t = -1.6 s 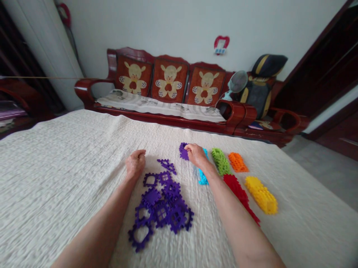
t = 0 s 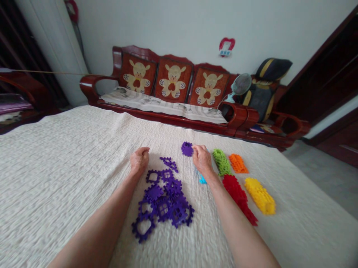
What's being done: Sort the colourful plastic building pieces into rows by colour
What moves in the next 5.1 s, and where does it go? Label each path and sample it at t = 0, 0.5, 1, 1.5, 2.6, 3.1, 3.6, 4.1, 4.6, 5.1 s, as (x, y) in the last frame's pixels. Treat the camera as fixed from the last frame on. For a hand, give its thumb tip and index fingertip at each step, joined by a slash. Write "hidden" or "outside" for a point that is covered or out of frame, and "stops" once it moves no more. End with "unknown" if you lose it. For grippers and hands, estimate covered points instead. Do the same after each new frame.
purple square window piece: (166, 176) (166, 176) (166, 176) (166, 176) (166, 176) (166, 176) (166, 175) (174, 170) (187, 151) (187, 149)
pile of purple pieces: (163, 205) (163, 205) (163, 205) (163, 205) (155, 207) (159, 210) stops
left hand: (145, 151)/(149, 149) (145, 151)/(149, 149) (147, 160)/(152, 158) (140, 181)/(147, 176) (139, 179)/(146, 174) (135, 171)/(142, 166) (142, 159)/(146, 157) stops
right hand: (195, 151)/(190, 147) (192, 174)/(184, 168) (192, 182)/(185, 178) (190, 184)/(183, 181) (169, 199)/(170, 185) (174, 177)/(174, 179) (169, 176)/(174, 176) (178, 172)/(180, 172) (194, 155)/(191, 154) (193, 150)/(191, 150)

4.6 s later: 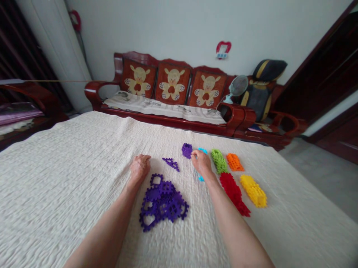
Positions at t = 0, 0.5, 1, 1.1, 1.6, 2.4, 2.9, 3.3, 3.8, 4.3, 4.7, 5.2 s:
purple square frame piece: (157, 179) (157, 179) (157, 179) (157, 179) (157, 179) (186, 152) stops
right hand: (193, 155)/(191, 155) (193, 151)/(191, 151) (183, 161)/(180, 160) (176, 166)/(173, 166) (160, 175)/(159, 177) (190, 153)/(190, 152) (191, 152)/(191, 150) (194, 152)/(193, 150) (183, 157)/(176, 153) (180, 159)/(174, 154) stops

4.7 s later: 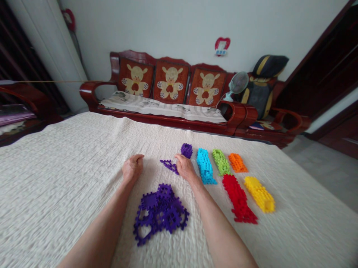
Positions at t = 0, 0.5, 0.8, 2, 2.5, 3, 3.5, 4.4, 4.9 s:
purple square cut-out piece: (164, 191) (164, 191) (164, 191) (169, 187) (175, 181) (182, 177) (186, 156) stops
right hand: (179, 161)/(173, 157) (179, 161)/(175, 158) (180, 162)/(175, 159) (167, 195)/(168, 180) (178, 180)/(177, 176) (186, 178)/(184, 175) (191, 160)/(187, 159) (194, 157)/(191, 151) (176, 189)/(173, 185)

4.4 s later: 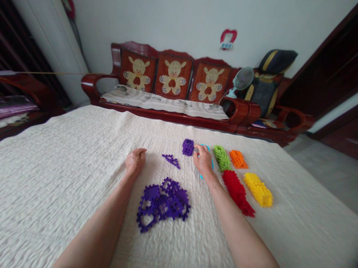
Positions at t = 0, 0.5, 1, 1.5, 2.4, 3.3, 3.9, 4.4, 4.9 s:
purple square window piece: hidden (172, 190) (174, 191) (176, 181) (181, 178) (188, 152) stops
left hand: (142, 152)/(145, 151) (142, 152)/(145, 150) (142, 152)/(145, 150) (142, 152)/(145, 150) (142, 152)/(145, 151) (142, 152)/(145, 151) (142, 152)/(145, 151) (142, 152)/(144, 150) (137, 176)/(145, 171)
right hand: (196, 152)/(193, 147) (178, 182)/(175, 179) (178, 185)/(178, 187) (182, 177)/(181, 174) (184, 181)/(180, 172) (193, 154)/(191, 153) (193, 152)/(190, 149) (195, 179)/(188, 175) (199, 192)/(191, 188)

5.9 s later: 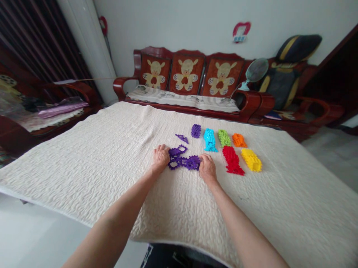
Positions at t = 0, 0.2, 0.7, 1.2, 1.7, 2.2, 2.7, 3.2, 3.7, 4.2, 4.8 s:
purple toothed square piece: (192, 163) (193, 162) (194, 163) (194, 163) (194, 163) (194, 163) (194, 163) (194, 162) (195, 160) (195, 161) (199, 144)
purple triangle piece: (180, 136) (180, 136) (180, 136) (183, 138) (186, 147) stops
purple triangle piece: (185, 140) (185, 140) (185, 140) (187, 141) (194, 148) stops
left hand: (168, 153)/(171, 151) (170, 152)/(174, 150) (174, 148)/(178, 147) (181, 138)/(183, 135) (177, 136)/(180, 134) (184, 139)/(187, 139) (168, 138)/(169, 138) (166, 138)/(167, 137) stops
right hand: (204, 162)/(198, 157) (205, 162)/(200, 156) (204, 162)/(198, 157) (205, 162)/(199, 157) (205, 162)/(199, 157) (205, 161)/(200, 157) (206, 159)/(201, 157) (194, 165)/(194, 157) (196, 163)/(197, 161) (200, 164)/(202, 163) (201, 145)/(199, 142)

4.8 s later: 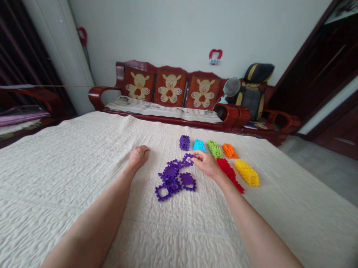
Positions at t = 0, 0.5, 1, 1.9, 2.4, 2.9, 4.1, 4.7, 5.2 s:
purple toothed square piece: (190, 159) (185, 145) stops
purple triangle piece: (175, 164) (175, 164) (175, 164) (175, 164) (175, 164) (175, 164) (175, 163) (171, 159) (164, 158)
left hand: (146, 152)/(150, 152) (146, 152)/(150, 152) (143, 150)/(147, 149) (141, 148)/(143, 146) (141, 148)/(143, 146) (134, 147)/(137, 144) (169, 161)/(169, 160) (165, 161)/(165, 162) (159, 158)/(159, 160)
right hand: (193, 159)/(190, 156) (190, 148)/(186, 147) (189, 149)/(186, 143) (186, 184)/(184, 175) (189, 180)/(188, 174) (189, 177)/(187, 175) (193, 171)/(190, 171) stops

